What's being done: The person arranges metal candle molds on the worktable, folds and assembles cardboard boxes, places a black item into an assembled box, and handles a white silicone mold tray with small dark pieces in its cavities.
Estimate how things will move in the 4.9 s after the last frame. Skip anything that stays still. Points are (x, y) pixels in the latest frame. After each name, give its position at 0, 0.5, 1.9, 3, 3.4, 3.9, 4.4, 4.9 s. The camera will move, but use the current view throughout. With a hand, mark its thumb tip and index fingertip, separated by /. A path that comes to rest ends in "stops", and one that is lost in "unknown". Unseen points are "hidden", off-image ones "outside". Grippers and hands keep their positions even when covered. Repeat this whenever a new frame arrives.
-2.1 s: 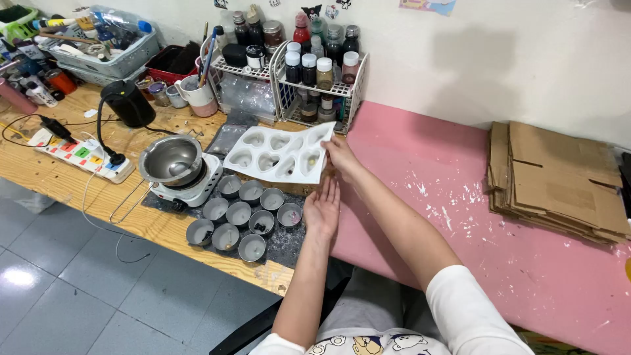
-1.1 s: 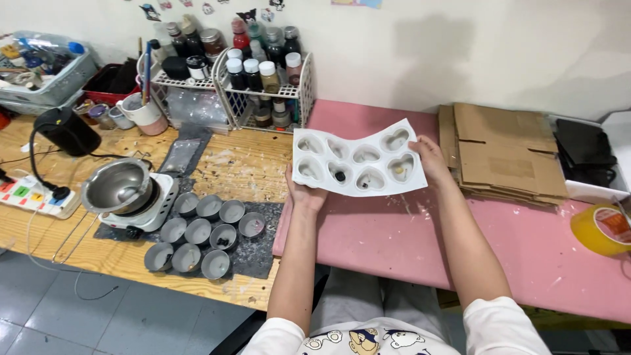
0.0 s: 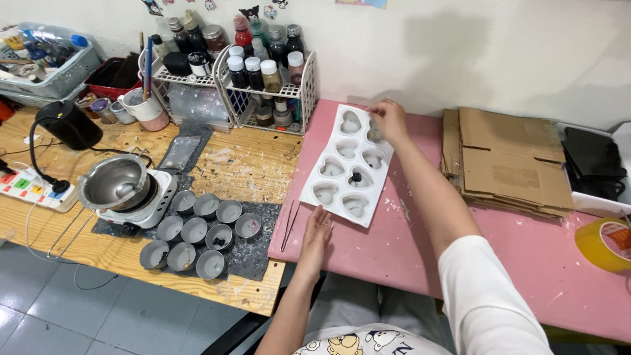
metal candle cup with pink bits: (247, 226) (247, 226) (243, 236) (316, 219) stops
metal candle cup with pale green bits: (210, 264) (210, 264) (210, 264) (210, 264) (210, 264) (205, 270) (259, 264) (347, 228)
left hand: (326, 220)/(320, 205) (324, 217)/(330, 205) (267, 264)/(245, 251) (315, 242)/(303, 219) (238, 270)/(199, 265) (217, 288)/(178, 273) (261, 288)/(237, 262) (343, 254)/(331, 229)
right hand: (371, 114)/(369, 110) (391, 134)/(397, 129) (246, 250)/(240, 215) (311, 235)/(318, 206) (235, 260)/(237, 240) (197, 296)/(215, 264) (250, 293)/(257, 256) (341, 242)/(357, 225)

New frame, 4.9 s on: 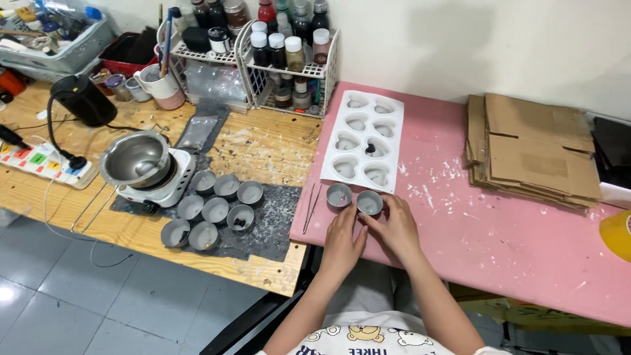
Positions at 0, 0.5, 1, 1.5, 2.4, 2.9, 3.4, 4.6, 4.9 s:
metal candle cup with black pieces: (241, 218) (241, 218) (242, 215) (254, 216) (392, 207) stops
metal candle cup: (249, 193) (249, 193) (249, 193) (249, 193) (249, 193) (249, 193) (249, 193) (331, 215) (330, 215)
left hand: (365, 228)/(354, 203) (287, 230)/(276, 221) (261, 241)/(224, 223) (264, 238)/(237, 222) (389, 242)/(376, 212) (381, 242)/(367, 212) (275, 223)/(259, 203) (332, 238)/(315, 210) (329, 237)/(314, 208)
right hand: (362, 217)/(378, 202) (322, 224)/(332, 205) (233, 230)/(250, 208) (249, 232)/(265, 208) (386, 218)/(401, 198) (382, 219)/(407, 194) (265, 213)/(265, 178) (333, 234)/(326, 202) (328, 236)/(323, 202)

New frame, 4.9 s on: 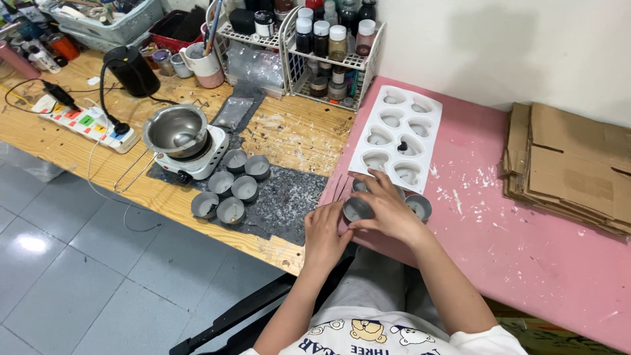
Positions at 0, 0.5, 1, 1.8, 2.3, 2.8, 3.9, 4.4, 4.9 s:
metal candle cup with gold bit: (231, 211) (231, 211) (231, 211) (228, 216) (203, 225) (353, 234) (388, 221) stops
metal candle cup: (245, 188) (245, 188) (245, 188) (245, 188) (245, 188) (245, 188) (245, 188) (250, 184) (259, 168)
left hand: (352, 231)/(342, 201) (274, 235)/(238, 221) (277, 234)/(236, 218) (245, 213)/(214, 208) (218, 218)/(185, 222) (359, 249)/(338, 216) (271, 213)/(256, 209) (265, 210)/(258, 214) (263, 207)/(239, 195)
right hand: (353, 230)/(352, 195) (237, 218)/(253, 191) (224, 213)/(242, 188) (253, 215)/(254, 204) (259, 219)/(255, 204) (357, 222)/(353, 217) (267, 204)/(270, 182) (244, 195)/(261, 177) (254, 179)/(273, 177)

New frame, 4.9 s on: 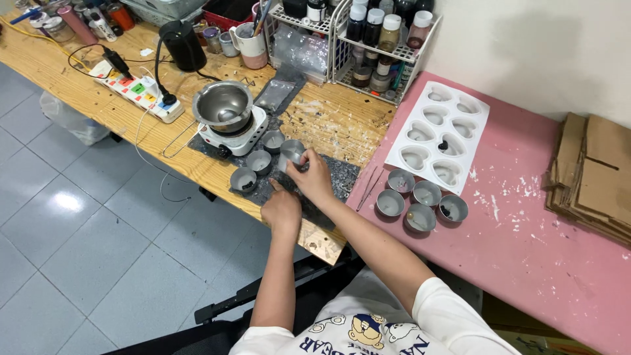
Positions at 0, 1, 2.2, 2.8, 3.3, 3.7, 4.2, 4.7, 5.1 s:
metal candle cup: (292, 153) (453, 237) (434, 234) stops
metal candle cup: (292, 151) (292, 151) (294, 143) (445, 151) (474, 224) (465, 221) stops
metal candle cup: (273, 141) (273, 141) (273, 141) (273, 141) (273, 141) (273, 141) (273, 141) (277, 132) (322, 133)
left hand: (290, 193)/(267, 178) (429, 245)/(437, 216) (296, 172)/(279, 159) (314, 174)/(294, 157) (426, 232)/(433, 212) (432, 245)/(439, 219) (292, 178)/(276, 161) stops
right hand: (287, 164)/(305, 164) (450, 253)/(465, 248) (281, 148)/(294, 141) (427, 170)/(442, 125) (460, 239)/(480, 207) (468, 229)/(490, 188) (275, 158)/(276, 130) (274, 139)/(282, 123) (320, 153)/(323, 119)

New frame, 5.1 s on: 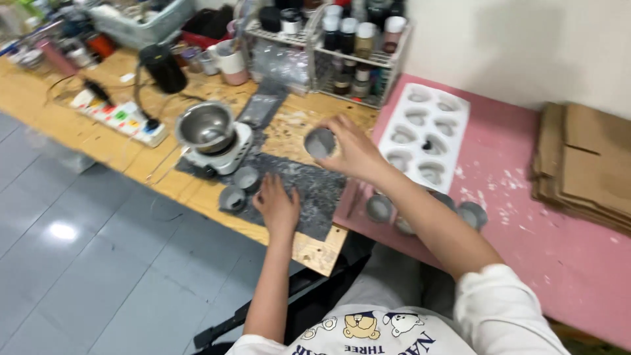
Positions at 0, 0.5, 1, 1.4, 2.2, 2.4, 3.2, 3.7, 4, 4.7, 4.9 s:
metal candle cup: (319, 143) (489, 247) (465, 248) stops
metal candle cup: (246, 177) (246, 177) (246, 177) (246, 177) (255, 163) (263, 155) (263, 165) (384, 197) (531, 225) (481, 198) (472, 196)
metal candle cup with black pieces: (233, 199) (233, 199) (233, 199) (233, 199) (233, 199) (233, 199) (229, 200) (324, 191) (453, 202) (463, 179) (468, 176)
left hand: (295, 189)/(275, 175) (419, 237)/(423, 223) (443, 253)/(447, 239) (318, 206)/(309, 192) (295, 192)/(263, 186) (292, 197)/(266, 189) (248, 198)/(214, 196) (337, 200)/(313, 173) (453, 222)/(453, 181) (447, 175)/(473, 169) (449, 171)/(478, 162)
right hand: (318, 163)/(319, 129) (483, 264)/(497, 229) (457, 263)/(489, 233) (341, 218)/(348, 191) (252, 171)/(258, 153) (256, 165)/(269, 145) (256, 175)/(269, 156) (373, 221)/(395, 180) (510, 237)/(545, 213) (481, 213)/(498, 185) (478, 211)/(484, 182)

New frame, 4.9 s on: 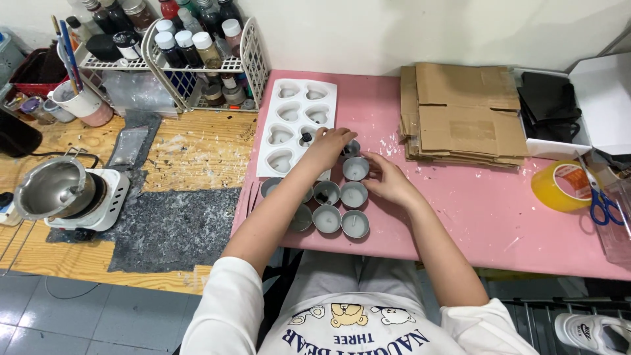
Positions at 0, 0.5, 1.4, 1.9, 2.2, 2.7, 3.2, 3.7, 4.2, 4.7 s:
flattened brown cardboard box: (469, 109) (469, 109) (469, 109) (469, 109) (482, 105) (491, 98) (525, 92) (530, 171) (518, 172) (501, 174)
left hand: (333, 149)/(355, 134) (341, 150)/(349, 133) (441, 188)/(433, 169) (456, 162)/(454, 152) (467, 164)/(464, 152) (464, 162)/(464, 154) (449, 159)/(455, 156) (435, 145)/(434, 128) (428, 141)/(426, 132) (433, 139)/(422, 128)
right hand: (362, 182)/(361, 152) (369, 169)/(363, 155) (492, 163)/(498, 158) (495, 157)/(498, 148) (500, 157)/(506, 142) (507, 141)/(517, 126) (543, 147)/(570, 145) (599, 206)/(603, 198) (583, 216)/(580, 195) (563, 205)/(566, 198)

